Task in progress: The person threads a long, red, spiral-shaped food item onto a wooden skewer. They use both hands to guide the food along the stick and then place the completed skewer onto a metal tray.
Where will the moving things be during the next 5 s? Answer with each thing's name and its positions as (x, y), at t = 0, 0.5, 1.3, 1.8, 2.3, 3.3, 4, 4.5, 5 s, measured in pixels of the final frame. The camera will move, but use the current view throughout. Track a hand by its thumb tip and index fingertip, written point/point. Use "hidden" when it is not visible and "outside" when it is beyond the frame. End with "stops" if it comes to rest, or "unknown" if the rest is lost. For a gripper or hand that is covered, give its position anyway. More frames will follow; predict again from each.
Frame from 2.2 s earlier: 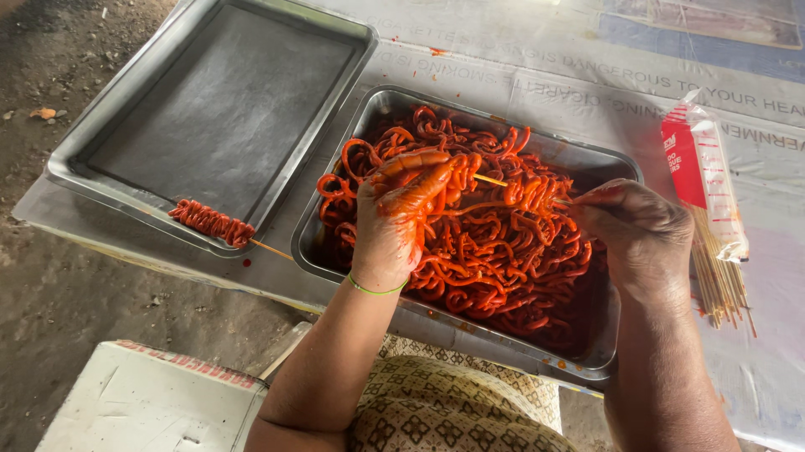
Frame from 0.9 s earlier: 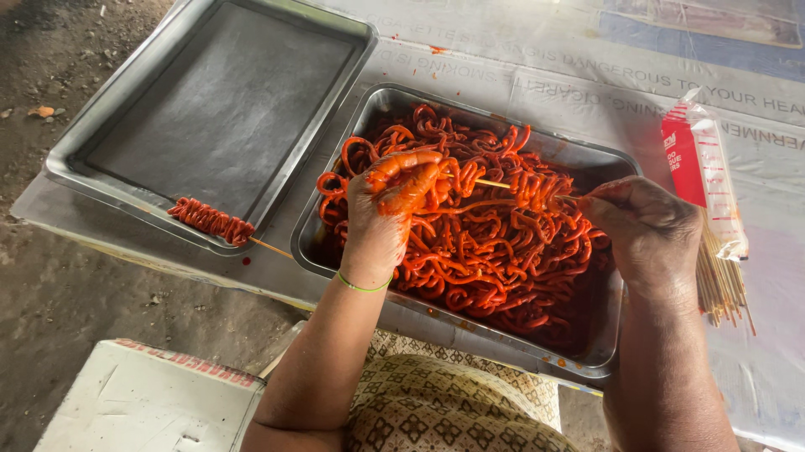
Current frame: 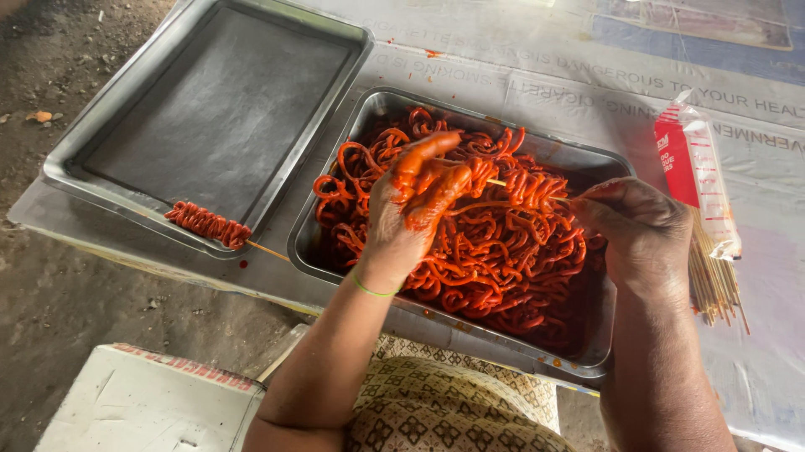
left hand: (461, 180)/(457, 147) (423, 170)/(432, 158) (450, 175)/(450, 167) (438, 181)/(440, 158) (425, 171)/(431, 157) (448, 183)/(454, 168) (424, 173)/(425, 162) (429, 173)/(430, 160) (441, 183)/(444, 164)

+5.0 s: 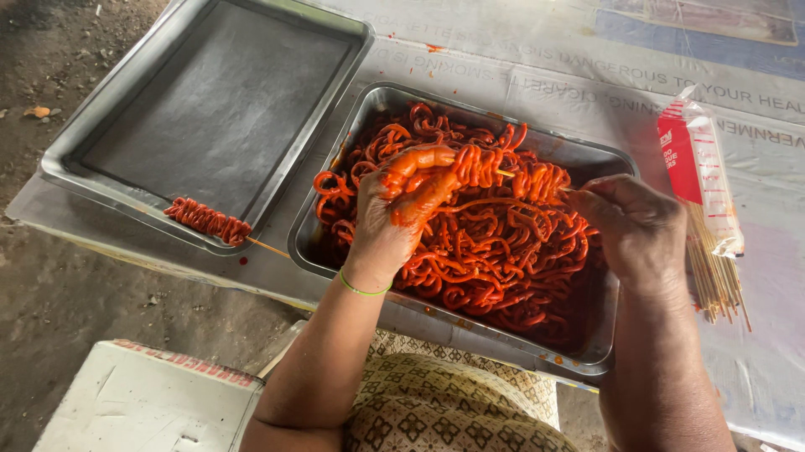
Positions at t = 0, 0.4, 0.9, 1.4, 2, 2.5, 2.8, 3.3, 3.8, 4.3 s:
wooden skewer with red coiled food: (503, 173) (505, 181) (504, 178) (504, 178) (501, 176) (503, 175) (501, 176) (501, 177) (498, 184) (499, 190)
left hand: (445, 178)/(448, 159) (433, 171)/(439, 161) (428, 167)/(431, 154) (439, 172)/(438, 159) (431, 168)/(430, 153) (429, 162)/(414, 131) (424, 158)/(422, 134) (434, 166)/(433, 144) (453, 178)/(450, 156) (472, 194)/(467, 170)
right hand: (581, 198)/(583, 191) (591, 202)/(591, 191) (589, 201)/(589, 193) (589, 200)/(592, 192) (586, 201)/(590, 195) (584, 201)/(592, 195) (584, 203)/(589, 195) (583, 204)/(590, 194) (574, 208)/(581, 198) (569, 212)/(574, 200)

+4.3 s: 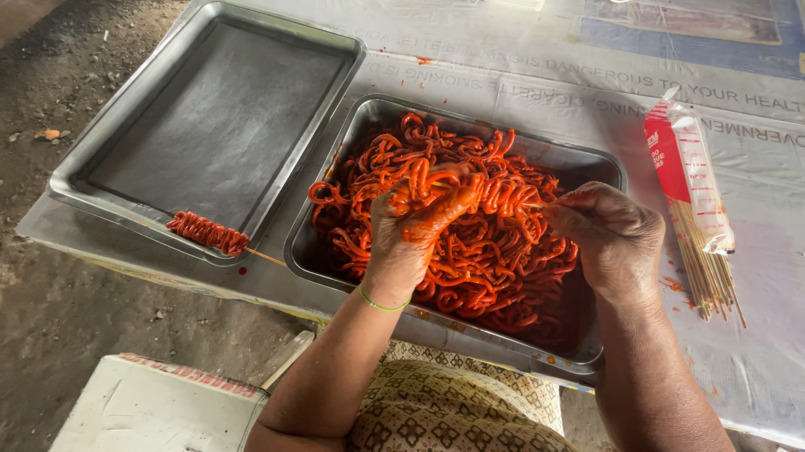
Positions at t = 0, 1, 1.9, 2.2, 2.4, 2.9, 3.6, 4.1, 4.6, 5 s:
wooden skewer with red coiled food: (485, 195) (476, 201) (456, 201) (454, 198) (458, 198) (464, 216) (461, 208) (482, 192) (485, 196) (491, 186)
left hand: (458, 199)/(453, 176) (463, 210)/(466, 193) (472, 219)/(485, 208) (457, 209)/(463, 198) (460, 213)/(461, 200) (445, 218)/(452, 201) (422, 199)/(431, 183) (407, 209)/(426, 186) (394, 180)/(408, 167) (395, 177)/(399, 163)
right hand: (555, 214)/(559, 203) (543, 226)/(539, 222) (525, 235)/(519, 241) (528, 233)/(521, 239) (532, 232)/(524, 238) (532, 239)/(539, 243) (533, 230)/(531, 236) (561, 217)/(551, 219) (569, 207)/(567, 201) (573, 202)/(575, 195)

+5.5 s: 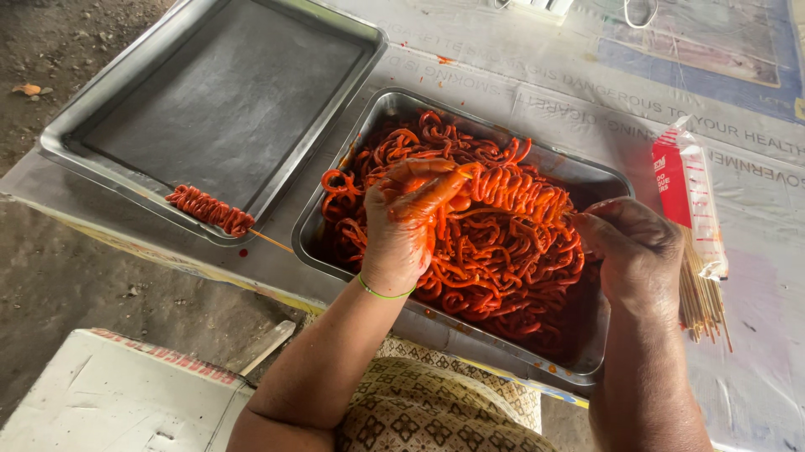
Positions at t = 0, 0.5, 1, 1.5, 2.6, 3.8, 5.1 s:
left hand: (446, 179)/(447, 169) (459, 187)/(465, 177) (438, 176)/(449, 169) (458, 177)/(464, 169) (441, 172)/(448, 161) (453, 187)/(458, 172) (461, 175)/(469, 159)
right hand: (586, 221)/(586, 219) (597, 220)/(599, 213) (598, 221)/(609, 210) (591, 221)/(602, 213) (603, 216)/(609, 207) (599, 221)/(598, 210) (571, 221)/(575, 213)

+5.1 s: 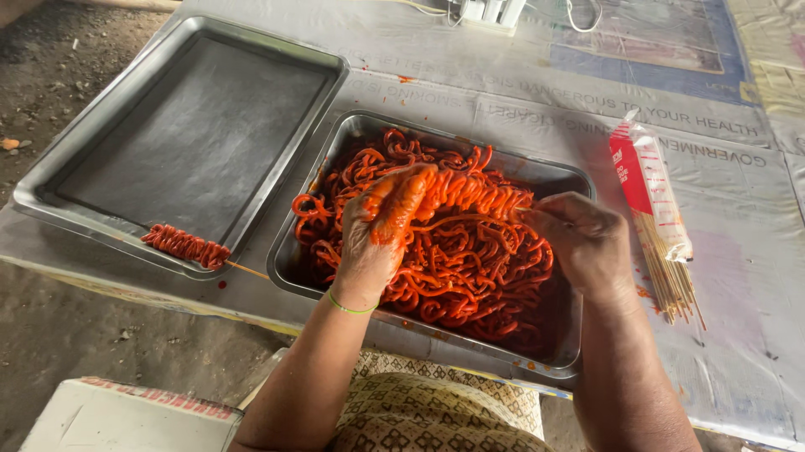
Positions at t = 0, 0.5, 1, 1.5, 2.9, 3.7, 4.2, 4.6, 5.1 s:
wooden skewer with red coiled food: (473, 195) (472, 202) (465, 194) (465, 194) (460, 205) (456, 200) (465, 193) (445, 205) (383, 207)
left hand: (415, 187)/(423, 170) (402, 187)/(405, 177) (397, 187)/(398, 174) (403, 183)/(408, 172) (423, 201)/(429, 190) (405, 207)/(406, 203) (427, 217)/(424, 204) (395, 191)/(404, 172) (269, 204)/(269, 185)
right hand: (531, 219)/(534, 211) (555, 214)/(555, 207) (557, 210)/(558, 201) (548, 213)/(552, 205) (528, 225)/(527, 218) (537, 218)/(535, 215) (541, 218)/(535, 217) (528, 223)/(524, 219) (496, 224)/(495, 214)

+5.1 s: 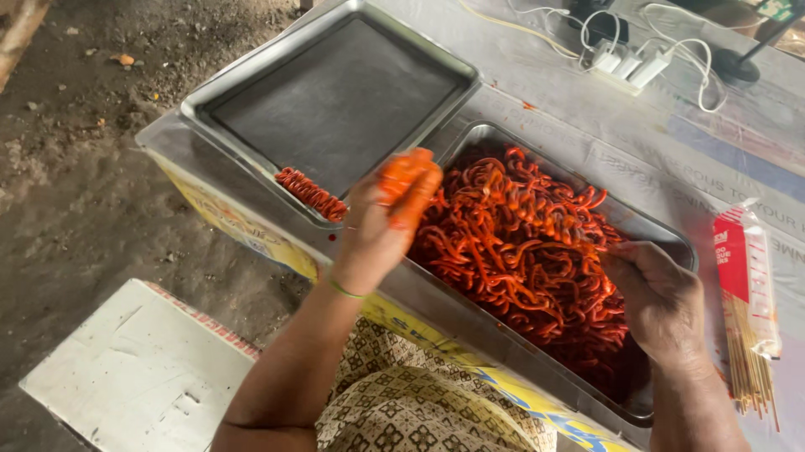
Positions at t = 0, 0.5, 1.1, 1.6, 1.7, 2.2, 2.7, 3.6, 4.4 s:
wooden skewer with red coiled food: (535, 210) (363, 163) (313, 179) (319, 173) (320, 171) (311, 169) (312, 180) (249, 178) (249, 178)
left hand: (429, 174)/(434, 158) (264, 183)/(262, 162) (301, 161)/(302, 148) (291, 121)/(296, 117) (289, 122)/(294, 118) (283, 120)/(287, 116) (304, 121)/(306, 118) (323, 183)/(316, 176) (461, 206)/(464, 195)
right hand: (608, 260)/(609, 251) (432, 181)/(432, 184) (383, 198)/(385, 201) (403, 174)/(403, 175) (401, 170)/(406, 175) (385, 180)/(392, 174) (378, 208)/(365, 214) (717, 267)/(722, 258) (793, 410)/(782, 404)

